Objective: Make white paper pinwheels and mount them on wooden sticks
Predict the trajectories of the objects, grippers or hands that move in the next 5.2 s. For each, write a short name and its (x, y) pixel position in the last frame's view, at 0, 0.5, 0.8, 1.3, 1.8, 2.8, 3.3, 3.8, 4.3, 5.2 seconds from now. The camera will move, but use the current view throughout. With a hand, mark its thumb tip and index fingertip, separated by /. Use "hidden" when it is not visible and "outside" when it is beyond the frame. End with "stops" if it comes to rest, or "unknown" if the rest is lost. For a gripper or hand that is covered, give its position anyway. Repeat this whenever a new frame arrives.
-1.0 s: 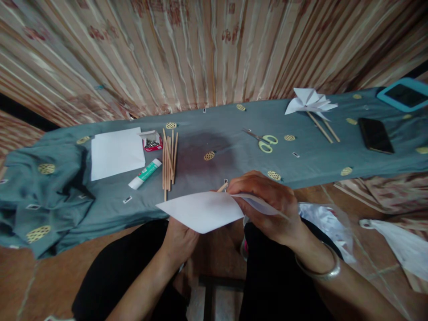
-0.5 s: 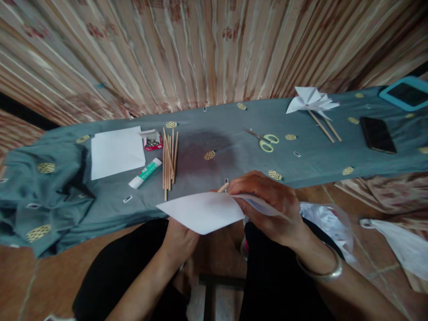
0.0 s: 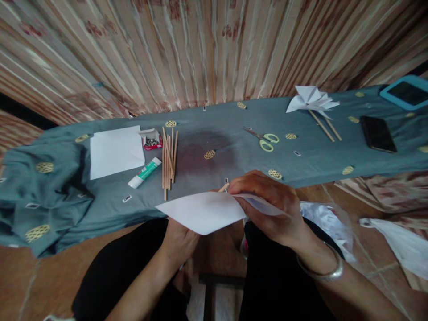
white paper pinwheel on a wooden stick: (225, 208) (223, 191) (216, 195) (208, 185) stops
left hand: (210, 210)/(214, 208) (216, 211)/(212, 227) (213, 221)/(213, 229) (214, 205)/(215, 210) (217, 204)/(217, 206) (218, 202)/(211, 211) (217, 200)/(210, 213) (216, 204)/(211, 213) (216, 203)/(211, 213) (216, 214)/(219, 210)
right hand: (234, 200)/(227, 198) (223, 193)/(226, 187) (213, 199)/(215, 191) (212, 186)/(212, 181) unknown

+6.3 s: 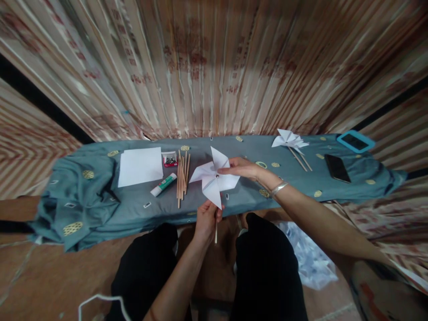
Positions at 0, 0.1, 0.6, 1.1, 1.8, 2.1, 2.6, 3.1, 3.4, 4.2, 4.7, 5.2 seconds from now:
white paper pinwheel on a wooden stick: (217, 176) (217, 171) (220, 144) (221, 145) (223, 148) (220, 144) (225, 145) (222, 143) (223, 144) (219, 142) stops
left hand: (224, 199)/(224, 200) (224, 194)/(224, 195) (222, 169)/(222, 170) (218, 169)/(220, 168) (216, 177)/(218, 173) (213, 174)/(214, 172) stops
right hand: (216, 174)/(217, 174) (218, 166)/(218, 166) (236, 171)/(232, 172) (211, 188)/(208, 190) (215, 182)/(211, 182) (225, 179)/(222, 177) (263, 142)/(254, 121) (234, 171)/(224, 164) (260, 157)/(253, 148) (239, 148)/(228, 138) (251, 167)/(242, 160) (232, 172)/(223, 161)

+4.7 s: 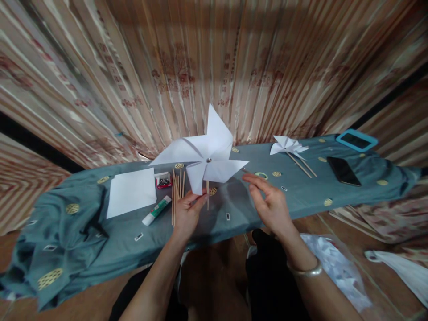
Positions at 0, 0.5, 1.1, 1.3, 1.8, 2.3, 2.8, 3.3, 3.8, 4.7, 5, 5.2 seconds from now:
white paper pinwheel on a wooden stick: (209, 160) (210, 159) (210, 157) (211, 158) (209, 158) (211, 160) (213, 157) (233, 146) (301, 128) (284, 147) stops
left hand: (207, 196)/(208, 192) (207, 195)/(209, 193) (208, 196)/(210, 193) (209, 196)/(211, 194) (205, 197)/(210, 194) (206, 195)/(208, 193) (214, 196)/(215, 192) (233, 191)/(230, 181) (252, 200)/(252, 189) (268, 206)/(271, 198) (270, 208)/(272, 199) (266, 206)/(266, 193)
right hand: (249, 187)/(238, 178) (228, 194)/(217, 182) (259, 169)/(249, 154) (235, 187)/(227, 176) (231, 207)/(217, 200) (243, 182)/(228, 167) (223, 212)/(220, 200) (237, 199)/(231, 197) (305, 170)/(304, 170) (298, 172)/(302, 172) (295, 176)/(299, 175) (279, 181)/(279, 179)

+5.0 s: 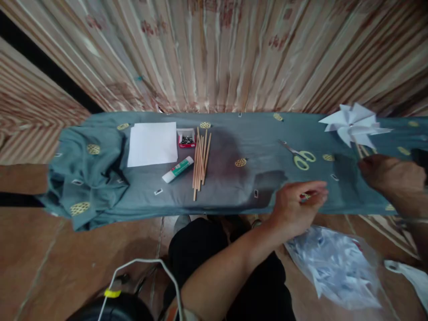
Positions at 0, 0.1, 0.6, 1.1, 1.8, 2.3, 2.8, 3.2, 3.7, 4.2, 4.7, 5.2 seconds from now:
square white paper sheet: (153, 144) (153, 144) (153, 144) (150, 147) (144, 147) (248, 122) (255, 181) (251, 174) (248, 172) stops
left hand: (325, 195)/(332, 184) (327, 193)/(331, 175) (270, 185)/(266, 149) (243, 182)/(240, 140) (228, 178)/(223, 144) (232, 183)/(223, 148) (239, 191)/(248, 183) (240, 185)/(240, 173) (233, 179)/(234, 162) (252, 203)/(252, 179) (251, 204)/(250, 180) (251, 206)/(249, 181)
right hand: (356, 163)/(360, 163) (333, 164)/(332, 162) (191, 154)/(185, 142) (151, 165)/(155, 153) (148, 154)/(155, 157) (264, 148)/(260, 148) (279, 200)/(268, 194) (271, 184)/(265, 181) (267, 173)/(263, 169) (265, 172)/(262, 168) (265, 171)/(262, 167) (259, 180)/(267, 165)

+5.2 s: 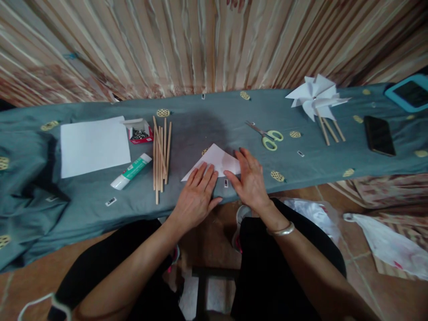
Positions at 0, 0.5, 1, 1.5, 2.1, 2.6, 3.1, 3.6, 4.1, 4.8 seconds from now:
square white paper sheet: (214, 165) (215, 164) (215, 163) (215, 165) (251, 145) (218, 162) (218, 172) stops
left hand: (222, 199)/(218, 173) (220, 197)/(221, 176) (208, 201)/(209, 179) (198, 207)/(193, 184) (223, 178)/(234, 154) (210, 175)/(214, 176) (204, 194)/(211, 189) (202, 186)/(204, 181) (219, 197)/(226, 179) (225, 204)/(226, 181)
right hand: (227, 170)/(235, 152) (251, 168)/(251, 153) (237, 169)/(240, 155) (240, 171)/(237, 164) (251, 167)/(245, 169) (225, 198)/(226, 168) (237, 185)/(228, 185) (236, 178)/(234, 181) (233, 173)/(230, 173) (232, 170)/(231, 168)

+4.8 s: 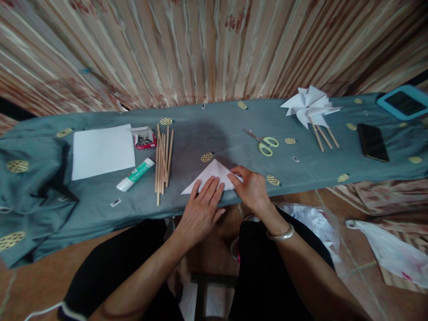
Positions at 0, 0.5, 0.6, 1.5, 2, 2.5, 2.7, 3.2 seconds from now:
left hand: (222, 207)/(224, 185) (222, 208)/(223, 185) (222, 208)/(223, 185) (222, 208)/(223, 186) (223, 209)/(223, 186) (214, 210)/(215, 187) stops
right hand: (230, 175)/(229, 173) (229, 175)/(229, 173) (229, 175)/(229, 173) (229, 175)/(226, 167) (225, 175)/(215, 164) (221, 175)/(215, 164) (216, 181)/(215, 165) (247, 183)/(251, 166)

